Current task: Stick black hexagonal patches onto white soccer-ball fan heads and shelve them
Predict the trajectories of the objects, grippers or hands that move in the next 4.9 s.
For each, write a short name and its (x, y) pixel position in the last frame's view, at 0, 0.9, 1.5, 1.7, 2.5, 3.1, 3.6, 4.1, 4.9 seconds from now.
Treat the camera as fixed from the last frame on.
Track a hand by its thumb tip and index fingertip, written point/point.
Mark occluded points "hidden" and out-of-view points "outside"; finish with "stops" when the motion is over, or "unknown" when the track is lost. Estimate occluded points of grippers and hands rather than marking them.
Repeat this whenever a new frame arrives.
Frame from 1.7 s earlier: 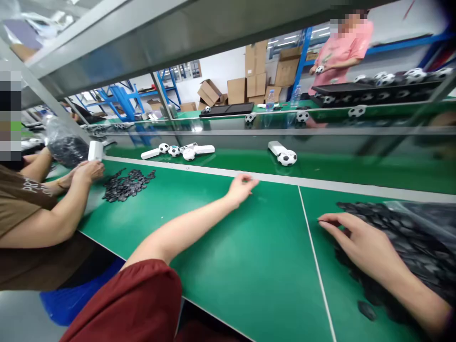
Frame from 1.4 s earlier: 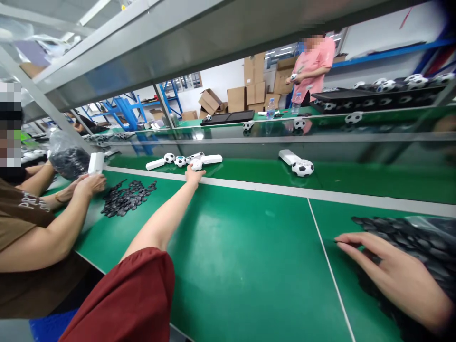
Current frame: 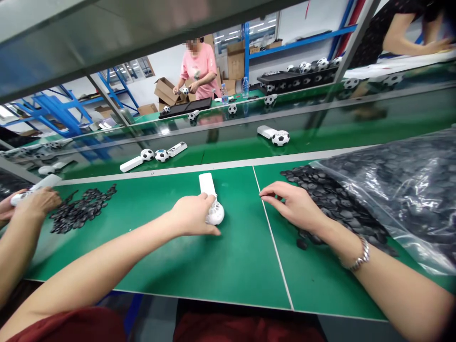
white soccer-ball handheld fan: (212, 201) (234, 208) (233, 208) (234, 207) (234, 202) (233, 202) (231, 202) (232, 202) (236, 201)
black hexagonal patch: (260, 195) (248, 215) (246, 216) (246, 215) (235, 210) (235, 210) (233, 209) (231, 208) hidden
black hexagonal patch: hidden hidden hidden hidden hidden (255, 206) (249, 212) (245, 214) (241, 216)
left hand: (215, 226)/(213, 201) (255, 224)/(246, 189) (253, 218)/(250, 193) (253, 219)/(250, 193) (232, 212)/(247, 192) (253, 222)/(247, 192) (252, 217)/(246, 194) (251, 220)/(247, 194) (246, 226)/(250, 197)
right hand: (265, 197)/(261, 198) (253, 216)/(254, 216) (249, 216)/(245, 195) (250, 214)/(246, 195) (290, 190)/(281, 190) (257, 207)/(258, 207) (251, 211)/(255, 208) (248, 213)/(253, 203) (282, 205)/(282, 207)

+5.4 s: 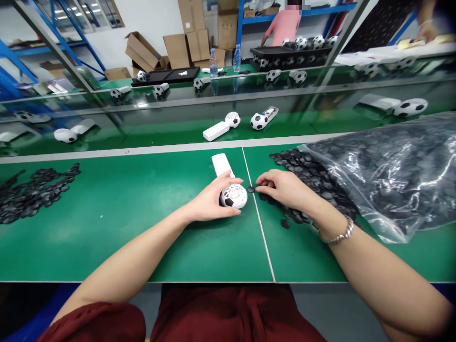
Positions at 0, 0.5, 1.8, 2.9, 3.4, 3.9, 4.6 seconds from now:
white soccer-ball handheld fan: (229, 186) (230, 186) (232, 185) (232, 183) (236, 184) stops
black hexagonal patch: (252, 189) (248, 188) (242, 200) (239, 199) (222, 198) hidden hidden
left hand: (239, 214)/(243, 182) (238, 212)/(243, 182) (240, 209)/(242, 185) (244, 206)/(237, 183) (240, 208)/(240, 184) (233, 204)/(237, 182) (235, 203)/(237, 182)
right hand: (257, 187)/(256, 186) (249, 187)/(248, 189) (245, 199)/(246, 199) (263, 194)/(264, 193) (262, 193)/(257, 194) (249, 191)/(244, 185) (250, 189)/(245, 191)

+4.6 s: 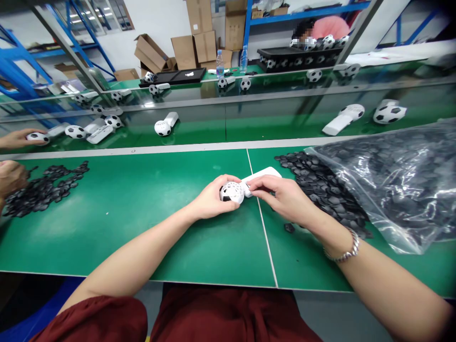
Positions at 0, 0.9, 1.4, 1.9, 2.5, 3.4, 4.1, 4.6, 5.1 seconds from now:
white soccer-ball handheld fan: (242, 188) (241, 187) (244, 186) (248, 184) (258, 118) (281, 111) stops
white soccer-ball handheld fan: (165, 124) (165, 124) (165, 124) (165, 124) (165, 124) (225, 136) (228, 194) stops
black hexagonal patch: (251, 192) (241, 198) (241, 197) (240, 198) hidden hidden hidden hidden hidden
black hexagonal patch: hidden hidden hidden hidden hidden (283, 183) (263, 175) (257, 182) (240, 201)
left hand: (237, 205)/(240, 184) (241, 204)/(239, 183) (240, 201)/(240, 184) (240, 201)/(239, 184) (254, 139)/(249, 125) (229, 155)/(235, 141) (243, 218)/(240, 183) (243, 205)/(238, 181) (245, 207)/(237, 177)
right hand: (254, 192)/(248, 193) (241, 198)/(245, 198) (242, 197)/(244, 200) (241, 196)/(244, 201) (282, 183)/(284, 174) (294, 182)/(289, 186) (269, 176)/(261, 176) (261, 183)/(257, 177) (244, 203)/(239, 197)

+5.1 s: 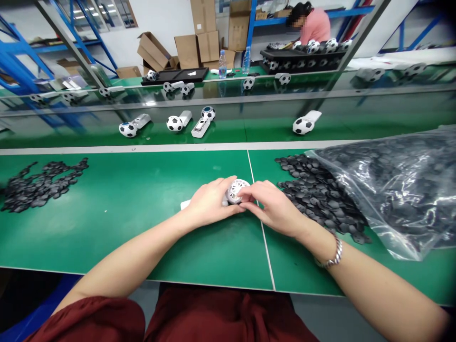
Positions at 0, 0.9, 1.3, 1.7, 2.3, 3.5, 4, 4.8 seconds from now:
black hexagonal patch: (239, 202) (240, 203) (231, 202) (228, 202) (227, 201) hidden hidden hidden
black hexagonal patch: hidden hidden hidden (256, 190) (243, 202) (233, 207) (230, 207) (228, 205)
left hand: (245, 208)/(238, 178) (240, 207)/(238, 180) (221, 198)/(239, 179) (222, 201)/(241, 180) (246, 208)/(241, 182) (237, 216)/(250, 187) (229, 215)/(248, 191) (245, 211)/(248, 192)
right hand: (243, 204)/(239, 199) (257, 186)/(255, 180) (274, 194)/(273, 195) (260, 189)/(257, 191) (245, 202)/(244, 192) (280, 180)/(274, 176) (253, 202)/(246, 206) (244, 204)/(247, 199)

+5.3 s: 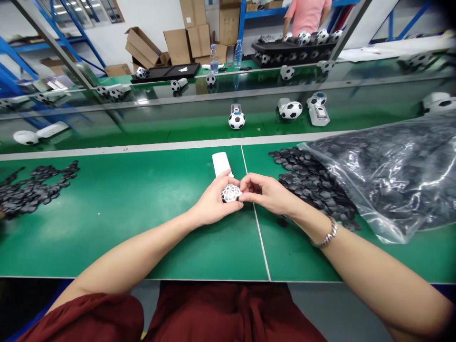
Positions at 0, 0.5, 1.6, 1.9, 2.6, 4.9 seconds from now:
white soccer-ball handheld fan: (227, 184) (228, 185) (235, 189) (236, 188) (236, 189) hidden
white soccer-ball handheld fan: (36, 134) (36, 134) (36, 134) (36, 134) (36, 134) (127, 127)
black hexagonal patch: (238, 199) (237, 200) (218, 199) (218, 198) (219, 198) hidden
black hexagonal patch: hidden hidden (243, 192) (235, 199) (234, 198) hidden
left hand: (241, 204)/(241, 188) (239, 205)/(242, 189) (228, 207)/(236, 183) (233, 208)/(237, 184) (233, 207)/(238, 186) (130, 134)/(122, 119)
right hand: (238, 198)/(243, 192) (240, 193)/(248, 190) (245, 192)/(242, 193) (239, 201)/(235, 201) (236, 195)/(241, 192) (276, 178)/(257, 170)

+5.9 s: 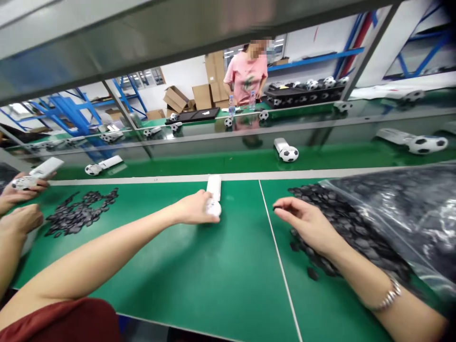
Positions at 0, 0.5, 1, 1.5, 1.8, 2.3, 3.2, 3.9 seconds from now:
white soccer-ball handheld fan: (214, 199) (250, 231) (242, 226) (239, 231) (238, 231) (241, 232) (246, 230) (245, 226)
black hexagonal patch: (274, 208) (276, 208) (259, 235) (257, 237) (257, 236) (255, 236) (250, 238) (245, 230)
left hand: (216, 220)/(213, 198) (268, 258)/(249, 223) (251, 236)/(249, 206) (262, 241)/(253, 207) (261, 243)/(253, 209) (261, 243)/(255, 212) (240, 231)/(259, 213) (245, 237)/(259, 212)
right hand: (276, 209)/(274, 208) (278, 210)/(273, 208) (264, 234)/(262, 235) (259, 238)/(262, 239) (260, 236)/(261, 237) (259, 235)/(257, 212) (292, 218)/(293, 218) (270, 232)/(269, 233)

